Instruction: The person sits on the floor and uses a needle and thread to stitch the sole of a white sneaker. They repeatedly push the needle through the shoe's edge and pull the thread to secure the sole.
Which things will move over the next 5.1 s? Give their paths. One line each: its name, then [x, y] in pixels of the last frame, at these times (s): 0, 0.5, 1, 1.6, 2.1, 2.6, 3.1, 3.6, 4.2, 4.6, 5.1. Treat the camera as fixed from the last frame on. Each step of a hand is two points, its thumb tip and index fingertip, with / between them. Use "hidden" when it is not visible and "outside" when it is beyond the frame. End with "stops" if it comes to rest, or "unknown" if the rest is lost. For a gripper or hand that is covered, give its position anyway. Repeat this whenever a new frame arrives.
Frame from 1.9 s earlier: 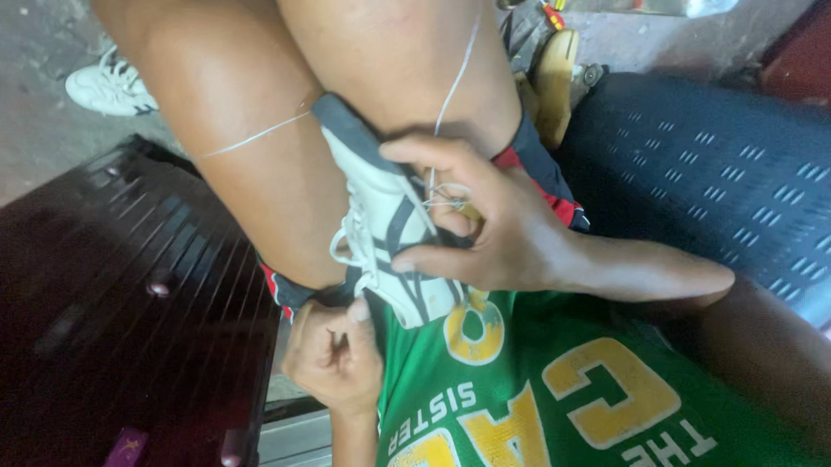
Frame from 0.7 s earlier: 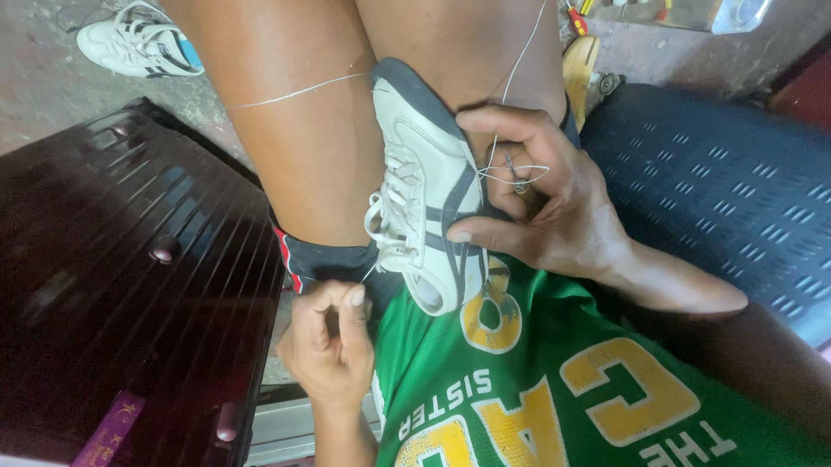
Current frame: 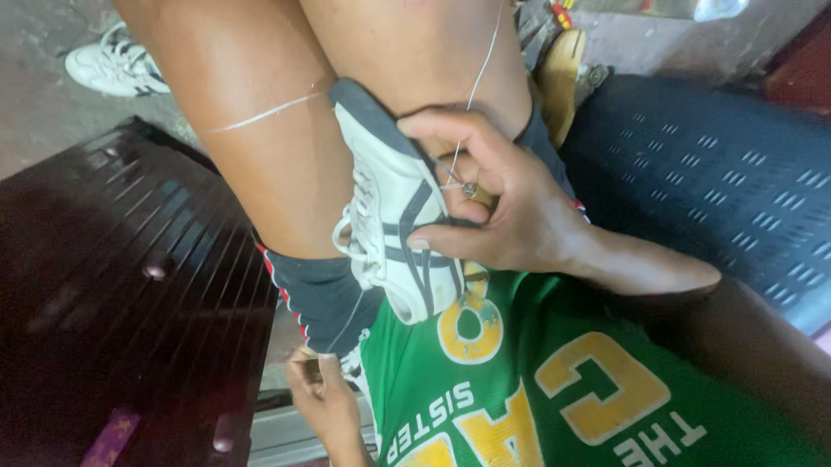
white sneaker with dark stripes: [393, 210] [387, 222] [381, 235] [381, 230] [386, 238] [393, 229] [364, 240] [369, 241] [366, 226] [377, 223] [376, 214]
wooden-handled stitching awl: [474, 193] [466, 202] hidden hidden [564, 152] [549, 132] [536, 115] [426, 238] [421, 209] [425, 187] [404, 153]
white stitching thread: [454, 162] [434, 175] [441, 192] [458, 139] [455, 206] [453, 132] [487, 198] [457, 144] stops
left hand: [326, 356]/[320, 354] [406, 279]/[407, 265] [380, 281]/[372, 254] [376, 274]/[370, 259] [399, 287]/[407, 268] [385, 305]/[373, 247] [348, 318]/[351, 256] [348, 325]/[347, 237] [371, 303]/[345, 240] [426, 278]/[411, 246] [427, 257]/[421, 248]
right hand: [420, 247]/[404, 136] [413, 252]/[393, 132] [498, 282]/[468, 145] [426, 263]/[447, 190] [507, 189]/[518, 202] [411, 222]/[436, 214] [536, 127]/[524, 104] [461, 257]/[428, 235] [472, 243]/[426, 207] [470, 212]/[431, 179] [427, 178]/[424, 158]

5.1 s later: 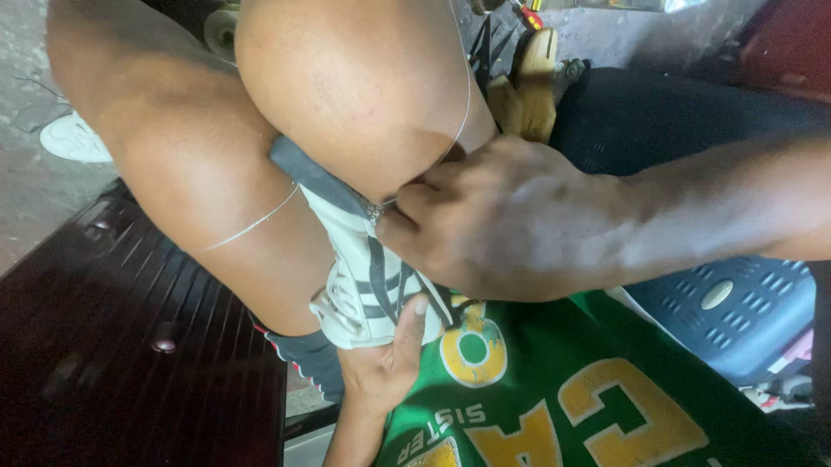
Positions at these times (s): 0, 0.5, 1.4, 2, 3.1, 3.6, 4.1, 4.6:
white sneaker with dark stripes: [364, 257] [390, 267] [395, 259] [389, 264] [392, 263] [378, 273] [384, 259] [375, 264]
wooden-handled stitching awl: [382, 208] [436, 239] [461, 245] [446, 260] hidden hidden hidden hidden
white stitching thread: [448, 153] [442, 181] [438, 161] [419, 159] [414, 156] [399, 162] [411, 151] [402, 150]
left hand: [422, 294]/[415, 286] [331, 366]/[348, 363] [366, 345]/[378, 334] [384, 301]/[393, 290] [388, 306]/[388, 287] [375, 313]/[380, 283] [372, 300]/[373, 266] [372, 307]/[367, 273]
right hand: [410, 231]/[404, 208] [459, 245]/[439, 239] [484, 249]/[462, 236] [487, 260]/[449, 249] [478, 251]/[477, 251] [468, 268]/[426, 253] [470, 254]/[433, 239] [468, 251]/[435, 242]

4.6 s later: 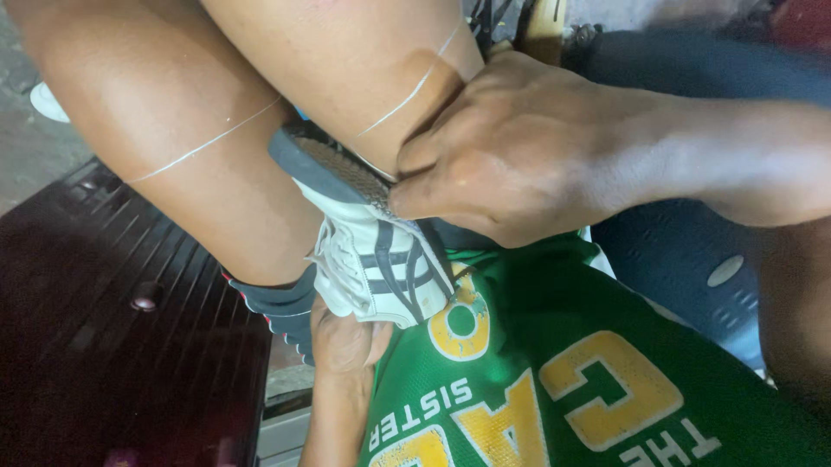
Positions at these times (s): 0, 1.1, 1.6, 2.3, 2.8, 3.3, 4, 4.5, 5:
white sneaker with dark stripes: [367, 240] [369, 247] [435, 271] [385, 240] [385, 251] [386, 229] [373, 239] [401, 190] [407, 224]
wooden-handled stitching awl: hidden [471, 135] [486, 158] [509, 193] hidden hidden [493, 176] [477, 139] [471, 170]
white stitching thread: [390, 114] [423, 163] [445, 198] [425, 217] [420, 238] [423, 218] [426, 193] [446, 130] [369, 270]
left hand: [362, 281]/[359, 249] [344, 332]/[349, 306] [425, 191]/[424, 177] [325, 267]/[315, 222] [441, 249]/[389, 146] [444, 251]/[340, 145] [344, 323]/[283, 285] [374, 259]/[365, 270] [363, 280]/[366, 285]
right hand: [449, 208]/[416, 200] [467, 146]/[542, 119] [465, 210]/[498, 162] [470, 242]/[467, 221] [410, 258]/[389, 217] unknown

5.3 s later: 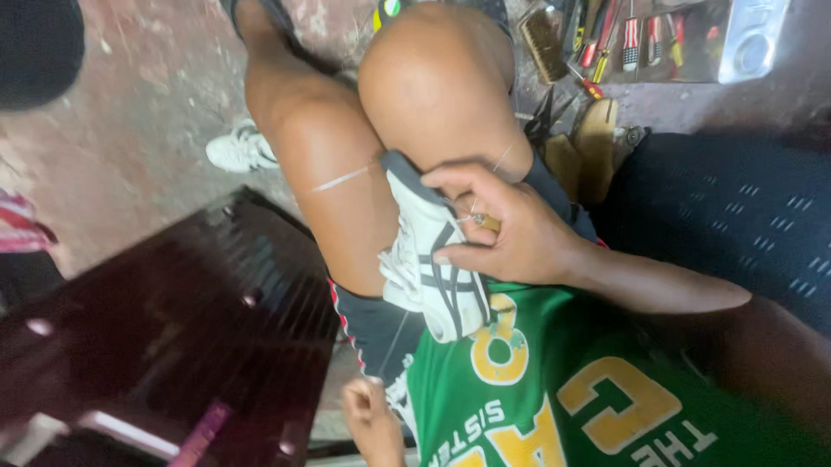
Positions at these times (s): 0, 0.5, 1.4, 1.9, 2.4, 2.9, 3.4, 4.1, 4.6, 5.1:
white sneaker with dark stripes: [431, 253] [418, 248] [403, 268] [412, 257] [400, 248] [406, 273] [407, 272] [409, 252] [406, 250] [404, 245]
wooden-handled stitching awl: [484, 221] [473, 218] [450, 223] [433, 211] [430, 228] [427, 246] [423, 265] [438, 216] [431, 218] [425, 220]
white stitching thread: [467, 214] [454, 211] [481, 170] [464, 156] [458, 139] [475, 169] [461, 162] stops
left hand: [376, 374]/[374, 384] [426, 293]/[430, 285] [400, 307]/[383, 281] [421, 301]/[419, 280] [447, 314]/[433, 279] [380, 337]/[398, 273] [381, 339]/[392, 274] [436, 295]/[433, 269] [443, 287]/[434, 262] [427, 304]/[420, 276]
right hand: [447, 257]/[432, 178] [436, 260]/[411, 175] [463, 240]/[472, 224] [425, 230]/[442, 235] [430, 192]/[429, 210] [482, 238]/[458, 225] [467, 277]/[433, 252] [487, 221]/[447, 209] [462, 216]/[451, 205] [445, 221]/[437, 208]

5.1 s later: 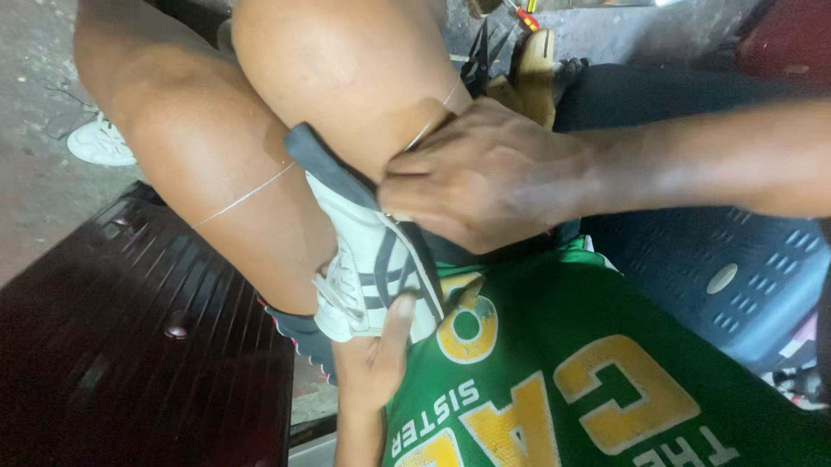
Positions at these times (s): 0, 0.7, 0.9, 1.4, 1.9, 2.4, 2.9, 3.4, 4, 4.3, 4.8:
white sneaker with dark stripes: [366, 244] [403, 225] [403, 220] [389, 244] [400, 247] [397, 252] [400, 244] [399, 240] [374, 255] [369, 262] [372, 249]
wooden-handled stitching awl: [392, 218] [462, 200] [460, 196] [444, 228] [466, 231] [451, 239] [472, 237] [451, 226] hidden hidden hidden
white stitching thread: [422, 134] [453, 155] [339, 356] [479, 123] [473, 129] [469, 124] [467, 120] [466, 121] [436, 228] [449, 214] [258, 191]
left hand: [401, 308]/[388, 276] [347, 298]/[331, 301] [331, 378]/[328, 370] [396, 306]/[406, 303] [396, 287]/[401, 265] [400, 294]/[402, 267] [401, 298]/[408, 283] [405, 293]/[409, 256] [383, 292]/[372, 261] [377, 291]/[364, 269] [420, 325]/[387, 272]
right hand: [417, 217]/[406, 202] [469, 194]/[461, 185] [471, 195]/[463, 186] [472, 226]/[442, 222] [502, 230]/[464, 226] [506, 238]/[452, 229] [501, 235]/[457, 232] [485, 228]/[457, 215] [459, 212]/[509, 172] [495, 181]/[492, 161] [447, 219]/[399, 191]

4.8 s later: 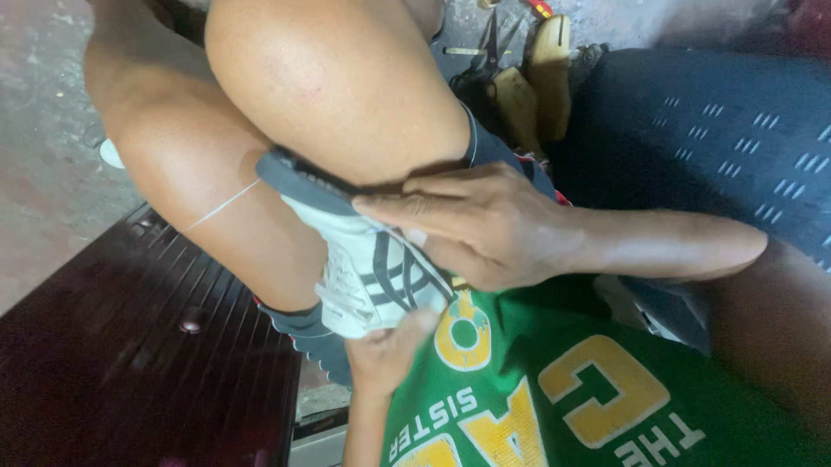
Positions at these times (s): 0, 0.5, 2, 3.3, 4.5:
white sneaker with dark stripes: [361, 253] [363, 275] [370, 260] [399, 264] [408, 252]
left hand: [418, 324]/[386, 273] [353, 357]/[349, 267] [414, 314]/[404, 284] [380, 301]/[353, 298] [368, 331]/[356, 320]
right hand: [424, 225]/[370, 200] [410, 293]/[365, 288] [413, 232]/[398, 226] [419, 281]/[403, 260] [421, 234]/[434, 226]

